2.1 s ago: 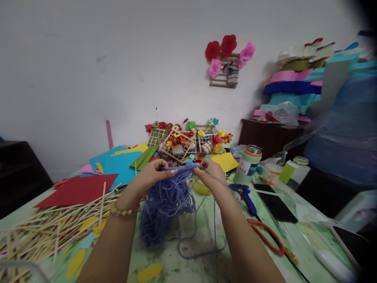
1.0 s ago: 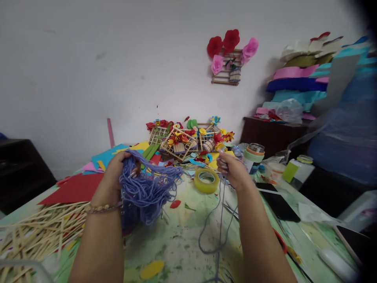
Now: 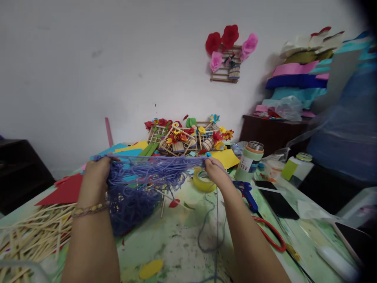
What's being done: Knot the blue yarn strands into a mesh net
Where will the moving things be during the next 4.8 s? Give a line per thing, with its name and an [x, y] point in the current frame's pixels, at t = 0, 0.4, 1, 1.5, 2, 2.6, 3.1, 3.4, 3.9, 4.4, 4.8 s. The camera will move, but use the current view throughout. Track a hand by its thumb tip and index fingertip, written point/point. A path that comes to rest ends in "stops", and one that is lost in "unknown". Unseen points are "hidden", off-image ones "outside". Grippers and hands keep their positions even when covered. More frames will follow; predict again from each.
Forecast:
tangled blue yarn bundle: [138, 189] [167, 200] [156, 198] [150, 200] [151, 204] [153, 204] [153, 204] [153, 204] [154, 206] [160, 208] [159, 213]
left hand: [122, 158]/[120, 164] [172, 169]/[172, 157] [168, 164]/[167, 164] [159, 155]/[155, 159] [161, 159]/[157, 162] [159, 162]/[160, 159] [163, 174]/[167, 161] [165, 178]/[170, 159] [166, 180]/[174, 158] [173, 187]/[181, 161] [171, 189]/[184, 165]
right hand: [207, 160]/[207, 167] [192, 160]/[190, 170] [205, 158]/[205, 166] [201, 167]/[204, 163] [214, 154]/[215, 163] [217, 152]/[215, 160] [220, 149]/[219, 157] [224, 148]/[222, 157] [224, 152]/[224, 160] [193, 170]/[190, 169] [178, 184]/[173, 183]

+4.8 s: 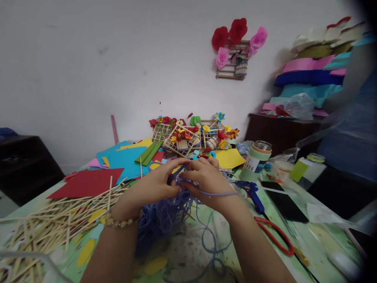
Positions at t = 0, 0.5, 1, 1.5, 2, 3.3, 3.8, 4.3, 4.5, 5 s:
tangled blue yarn bundle: [165, 211] [164, 212] [166, 212] [166, 209] [168, 207] [172, 210] [170, 213] [159, 213] [155, 215] [152, 215]
left hand: [177, 188]/[190, 163] [177, 189]/[191, 164] [179, 186]/[190, 166] [187, 173]/[187, 171] [187, 175]/[189, 176] [189, 168]/[191, 169] [190, 180]/[187, 184] [178, 183]/[174, 188] [171, 190]/[171, 193] [164, 193]/[163, 195]
right hand: [184, 183]/[179, 182] [185, 182]/[182, 184] [187, 177]/[184, 180] [193, 167]/[191, 170] [195, 167]/[191, 169] [195, 168]/[195, 167] [225, 152]/[221, 148] [251, 146]/[245, 143] [264, 142]/[254, 143] [283, 140]/[270, 139]

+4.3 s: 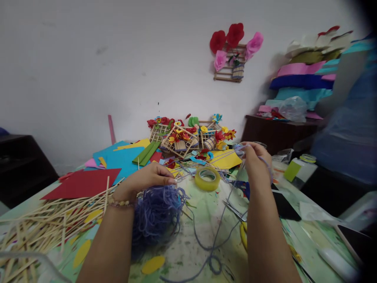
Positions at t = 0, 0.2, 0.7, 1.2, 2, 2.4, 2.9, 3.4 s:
tangled blue yarn bundle: [157, 212] [153, 214] [150, 214] [153, 206] [158, 207] [153, 210] [148, 203] [160, 206]
left hand: [176, 183]/[172, 188] [169, 190]/[169, 193] [162, 193]/[161, 194] [170, 161]/[170, 162] [178, 170]/[179, 168] [173, 177]/[174, 177] [149, 154]/[149, 154] [175, 162]/[176, 162]
right hand: [247, 146]/[241, 144] [259, 143]/[250, 144] [277, 142]/[264, 140] [312, 177]/[261, 162] [194, 160]/[193, 165] [263, 139]/[253, 139] [258, 195]/[244, 192] [181, 175]/[183, 170]

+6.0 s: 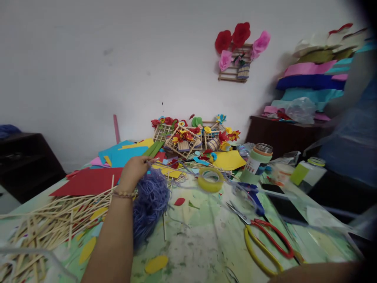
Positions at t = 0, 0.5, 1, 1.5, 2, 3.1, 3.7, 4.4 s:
tangled blue yarn bundle: [150, 201] [160, 199] [164, 201] [156, 202] [159, 202] [171, 213] [144, 184] [154, 195]
left hand: [154, 159]/[153, 161] [174, 159]/[171, 161] [180, 165]/[178, 164] [169, 162]/[166, 164] [173, 163]/[171, 165] [194, 209]/[193, 193] [130, 150]/[130, 145] [161, 171]/[173, 159]

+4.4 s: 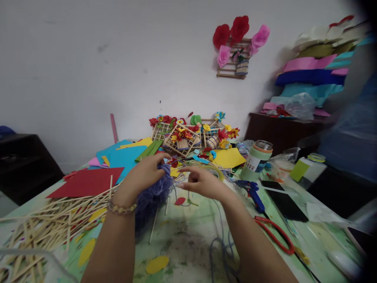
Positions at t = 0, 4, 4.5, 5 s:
tangled blue yarn bundle: [153, 195] [159, 202] [138, 203] [143, 203]
left hand: [160, 170]/[172, 158] [156, 157]/[154, 163] unknown
right hand: [179, 186]/[178, 173] [210, 171]/[218, 181] [263, 153]/[251, 158] [297, 147]/[286, 136]

